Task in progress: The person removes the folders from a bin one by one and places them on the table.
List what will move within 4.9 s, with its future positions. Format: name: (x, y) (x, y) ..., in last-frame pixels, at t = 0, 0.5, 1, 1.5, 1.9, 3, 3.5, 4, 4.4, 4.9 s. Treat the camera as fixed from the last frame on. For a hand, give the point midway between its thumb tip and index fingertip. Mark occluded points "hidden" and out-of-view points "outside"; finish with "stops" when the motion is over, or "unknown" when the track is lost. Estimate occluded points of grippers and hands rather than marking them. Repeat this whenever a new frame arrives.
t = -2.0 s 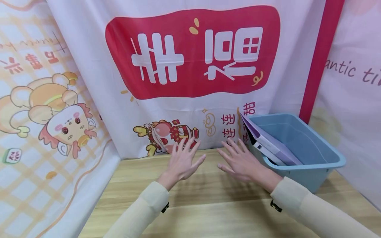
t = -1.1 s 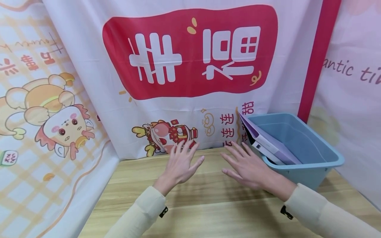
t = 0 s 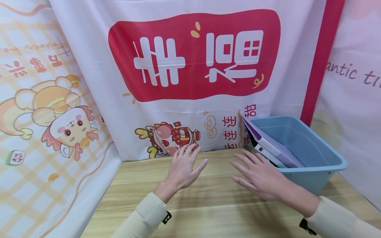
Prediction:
left hand: (201, 153) (203, 154) (207, 153) (209, 150) (214, 147) (228, 141) (234, 141) (243, 139) (250, 139) (256, 139)
right hand: (228, 170) (234, 172) (243, 173) (256, 172) (266, 168) (287, 164) (294, 164) (300, 168) stops

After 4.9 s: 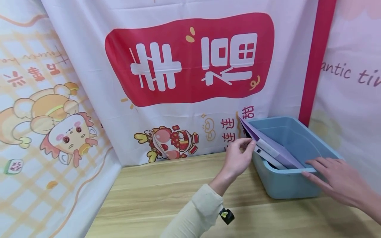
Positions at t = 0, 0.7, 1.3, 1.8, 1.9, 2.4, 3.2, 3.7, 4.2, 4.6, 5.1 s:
purple folder: (271, 145) (273, 144) (275, 141) (278, 139) stops
left hand: (252, 140) (260, 135) (263, 135) (267, 129) (269, 129) (279, 131) (280, 127) (278, 127) (277, 129) (278, 133) (278, 135)

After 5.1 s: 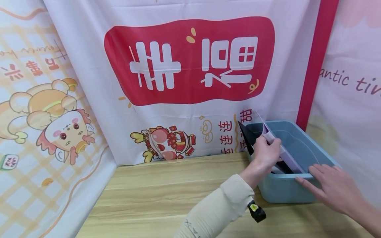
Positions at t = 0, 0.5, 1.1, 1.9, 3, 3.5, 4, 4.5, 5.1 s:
purple folder: (277, 141) (276, 141) (275, 139) (270, 136) (258, 130) (255, 130) (253, 131) (251, 131) (248, 133)
left hand: (276, 138) (272, 137) (268, 135) (259, 132) (241, 126) (239, 127) (235, 126) (230, 124) (223, 122)

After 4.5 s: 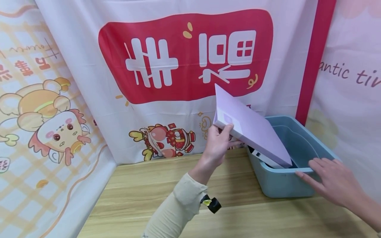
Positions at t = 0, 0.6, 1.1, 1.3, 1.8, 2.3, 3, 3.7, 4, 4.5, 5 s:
purple folder: (251, 128) (248, 129) (245, 130) (244, 129) (240, 130) (238, 132) (232, 133) (230, 138) (228, 141) (223, 144) (217, 153)
left hand: (230, 121) (222, 119) (212, 117) (210, 116) (200, 117) (194, 120) (186, 125) (178, 129) (177, 130) (172, 134) (170, 137)

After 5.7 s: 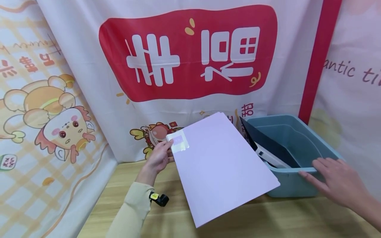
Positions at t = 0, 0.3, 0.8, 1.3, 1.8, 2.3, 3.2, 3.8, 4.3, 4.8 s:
purple folder: (218, 165) (214, 172) (220, 178) (224, 180) (226, 182) (228, 183) (230, 184) stops
left hand: (172, 140) (173, 142) (180, 146) (187, 149) (190, 151) (193, 151) (198, 157) (199, 159) (199, 161) (199, 164)

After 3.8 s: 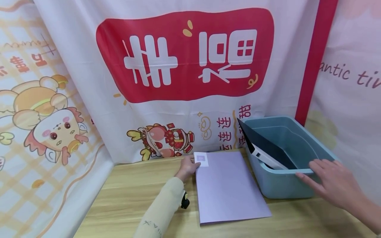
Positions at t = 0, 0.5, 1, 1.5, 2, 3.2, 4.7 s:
left hand: (196, 161) (196, 162) (196, 166) (195, 170) (196, 171) (198, 163) (210, 156)

